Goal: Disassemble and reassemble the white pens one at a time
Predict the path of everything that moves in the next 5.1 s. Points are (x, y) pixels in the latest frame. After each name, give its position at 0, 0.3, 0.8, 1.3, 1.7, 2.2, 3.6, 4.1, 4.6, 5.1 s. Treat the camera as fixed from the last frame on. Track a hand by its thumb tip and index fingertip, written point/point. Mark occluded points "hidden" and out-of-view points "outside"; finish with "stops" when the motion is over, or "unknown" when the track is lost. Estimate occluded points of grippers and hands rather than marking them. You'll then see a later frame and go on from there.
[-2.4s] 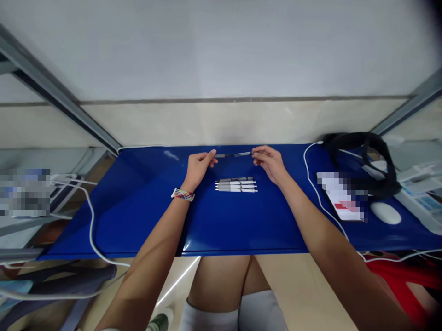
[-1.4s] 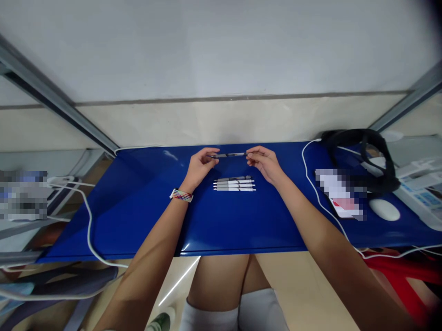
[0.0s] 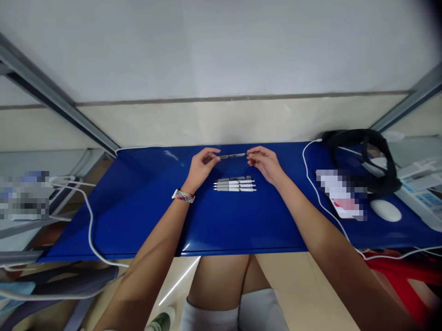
right hand: (248, 155)/(249, 153) (249, 155)/(248, 152) (255, 150)/(245, 145) (254, 145)/(250, 147) (255, 146)/(249, 146) (253, 148)/(249, 146) (259, 148)/(253, 145) stops

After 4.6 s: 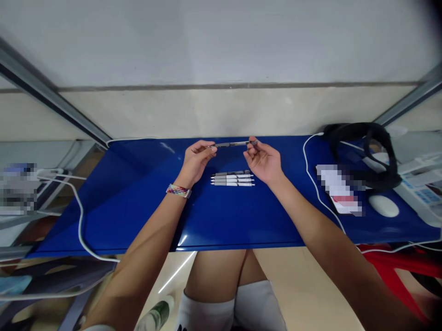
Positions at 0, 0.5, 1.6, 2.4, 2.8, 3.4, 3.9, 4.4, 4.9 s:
dark translucent pen: (232, 144) (233, 145) (234, 145) (235, 145) (235, 144) (232, 144) (232, 151) (232, 168) (230, 171)
left hand: (217, 149)/(212, 145) (218, 150)/(213, 145) (219, 150)/(214, 147) (220, 151)/(215, 147) (221, 151)/(216, 147) (218, 149)/(213, 146) (223, 153)/(222, 154) (225, 168)/(225, 169) (224, 163)/(228, 168)
right hand: (256, 142)/(252, 138) (257, 142)/(253, 139) (258, 140)/(255, 137) (258, 140)/(255, 137) (260, 139)/(257, 137) (257, 138)/(249, 138) (241, 148)/(239, 147) (241, 166)/(239, 168) (242, 165)/(239, 166)

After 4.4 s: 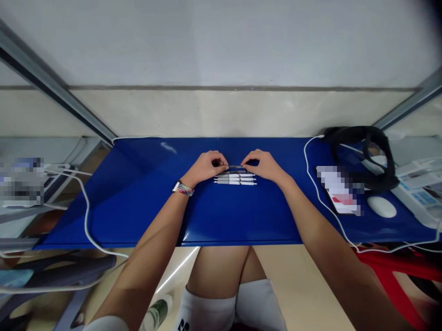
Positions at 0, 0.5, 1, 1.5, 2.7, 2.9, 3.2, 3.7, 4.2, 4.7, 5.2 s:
white pen with grey grip: (235, 183) (235, 183) (235, 183) (235, 183) (234, 190) (233, 190) (235, 179) (240, 169) (233, 146) (234, 145) (234, 149)
left hand: (227, 167)/(228, 168) (227, 162)/(230, 167) (218, 153)/(222, 157) (216, 155)/(220, 158) (213, 156)/(219, 163) (214, 157)/(220, 163) (219, 158)/(225, 166) (229, 166)/(231, 166) (225, 148)/(226, 147) (226, 145)/(225, 146) (225, 146)/(221, 152)
right hand: (244, 165)/(242, 168) (244, 164)/(242, 166) (255, 151)/(246, 155) (251, 155)/(243, 158) (235, 189)/(234, 191) (235, 192)/(234, 193) (238, 182)/(236, 182) (243, 170)/(243, 171) (249, 142)/(249, 142) (248, 143)/(248, 142) (244, 150)/(245, 147)

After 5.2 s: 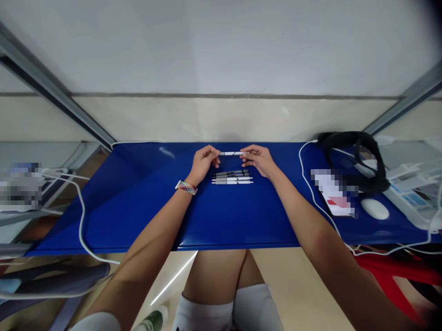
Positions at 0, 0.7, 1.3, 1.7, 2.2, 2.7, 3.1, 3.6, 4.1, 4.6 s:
white pen with grey grip: (231, 154) (230, 155) (229, 154) (228, 154) (230, 154) (232, 151) (237, 148) (242, 147) stops
left hand: (222, 151)/(219, 156) (221, 154)/(217, 148) (216, 150)/(214, 148) (210, 145)/(211, 162) (217, 150)/(216, 159) (215, 150)/(215, 154) (212, 151)/(211, 148) (212, 150)/(212, 150) (212, 150)/(211, 151) (212, 147)/(211, 155)
right hand: (241, 154)/(241, 152) (241, 155)/(240, 152) (240, 155)/(240, 152) (241, 154)/(241, 152) (242, 153)/(242, 151) (244, 152)/(243, 149) (248, 148)/(248, 144) (254, 147)/(253, 145) (259, 145)/(257, 144) (260, 146)/(258, 144)

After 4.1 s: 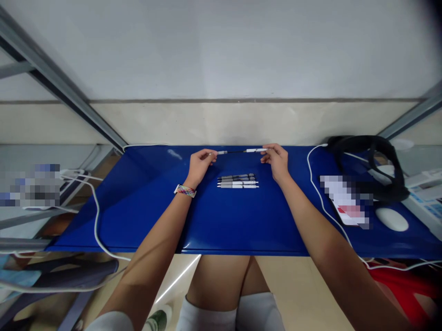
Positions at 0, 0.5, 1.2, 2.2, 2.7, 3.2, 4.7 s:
white pen with grey grip: (251, 151) (251, 150) (252, 151) (239, 155) (236, 156) stops
left hand: (218, 153)/(217, 154) (218, 150)/(217, 158) (218, 149)/(217, 158) (222, 153)/(223, 161) (219, 149)/(214, 170) (225, 155)/(221, 157) (225, 159)/(221, 152)
right hand: (265, 149)/(264, 148) (266, 149)/(264, 148) (266, 149)/(264, 147) (251, 155)/(250, 152) stops

